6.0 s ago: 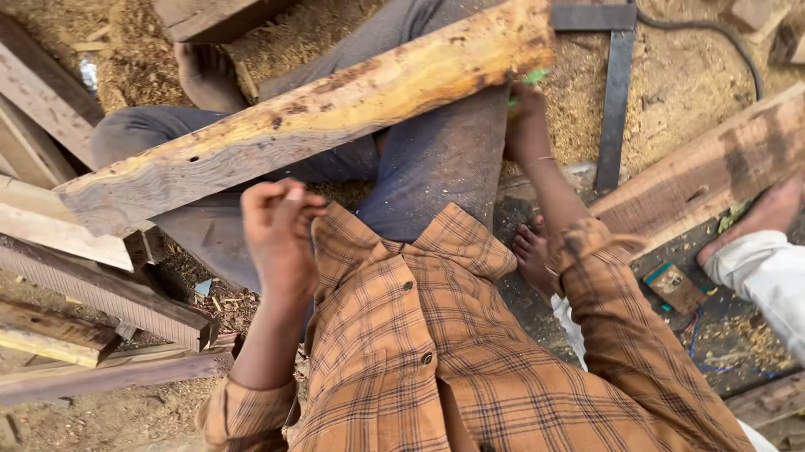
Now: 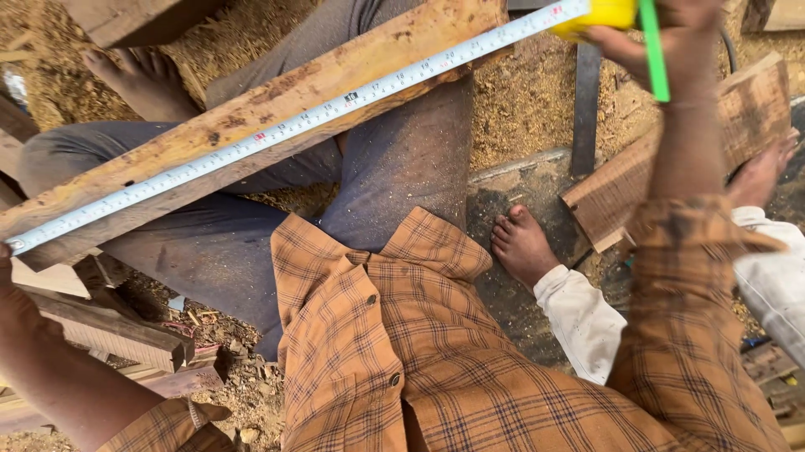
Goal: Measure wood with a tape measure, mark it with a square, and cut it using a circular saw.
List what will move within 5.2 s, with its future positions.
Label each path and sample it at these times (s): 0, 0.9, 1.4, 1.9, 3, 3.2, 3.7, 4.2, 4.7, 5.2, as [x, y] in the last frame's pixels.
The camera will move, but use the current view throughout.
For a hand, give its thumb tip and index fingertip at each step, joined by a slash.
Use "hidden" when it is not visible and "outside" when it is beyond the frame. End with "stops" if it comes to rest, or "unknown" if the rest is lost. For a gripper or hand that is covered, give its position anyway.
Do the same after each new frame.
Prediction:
yellow-edged wooden plank: [267, 128] [294, 78] [307, 71] [309, 89] [320, 92] [315, 93] [313, 96] [305, 96] [300, 100] [299, 100]
yellow tape measure: [599, 14] [481, 117] hidden hidden hidden hidden hidden hidden hidden hidden
green pen: [654, 48] [560, 103] [604, 98] [566, 175] [514, 197] [512, 198] [551, 182] [578, 56] [570, 63] [575, 43]
metal try square: [586, 90] [586, 90] [619, 32] [640, 27] [626, 39] [619, 41] [604, 58] [603, 49] [589, 48] [593, 46]
left hand: [10, 250]/[3, 260] [316, 123]/[335, 69] [356, 128]/[337, 42] [471, 115]/outside [442, 96]/[479, 2] [440, 96]/[478, 2] [433, 99]/[473, 7] [435, 105]/[466, 5] stops
right hand: [596, 30]/[611, 4] [525, 108]/[546, 89] [570, 91]/[597, 86] [552, 130]/[577, 137] [489, 154]/[521, 158] [486, 157]/[518, 161] [537, 133]/[535, 131] [555, 40]/[541, 36] [545, 41]/[543, 30] [554, 29]/[541, 15]

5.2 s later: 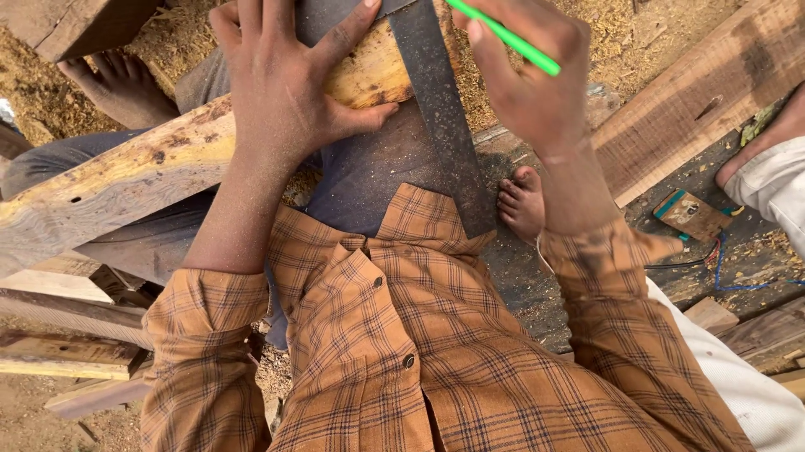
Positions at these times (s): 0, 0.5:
green pen: [503, 34] [525, 121]
right hand: [473, 22]/[457, 6] [494, 133]/[477, 110]

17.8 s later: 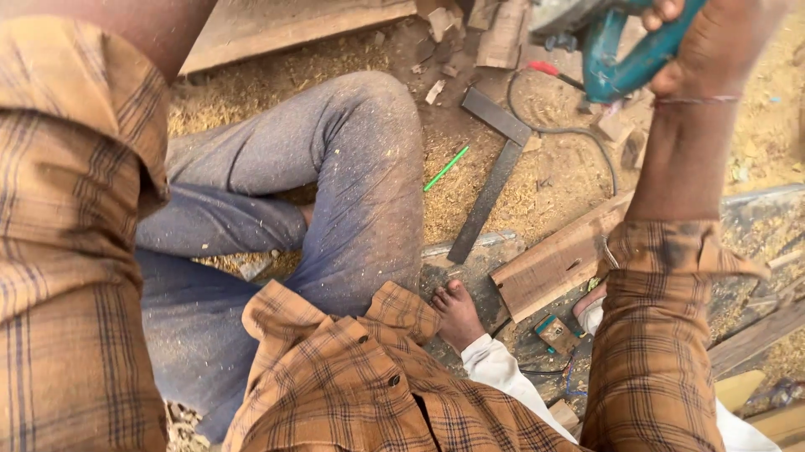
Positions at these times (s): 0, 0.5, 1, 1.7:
teal circular saw: [610, 38] outside [663, 77] [592, 132]
right hand: outside [605, 151]/[581, 152] [460, 299]/[433, 296] [436, 330]/[416, 321]

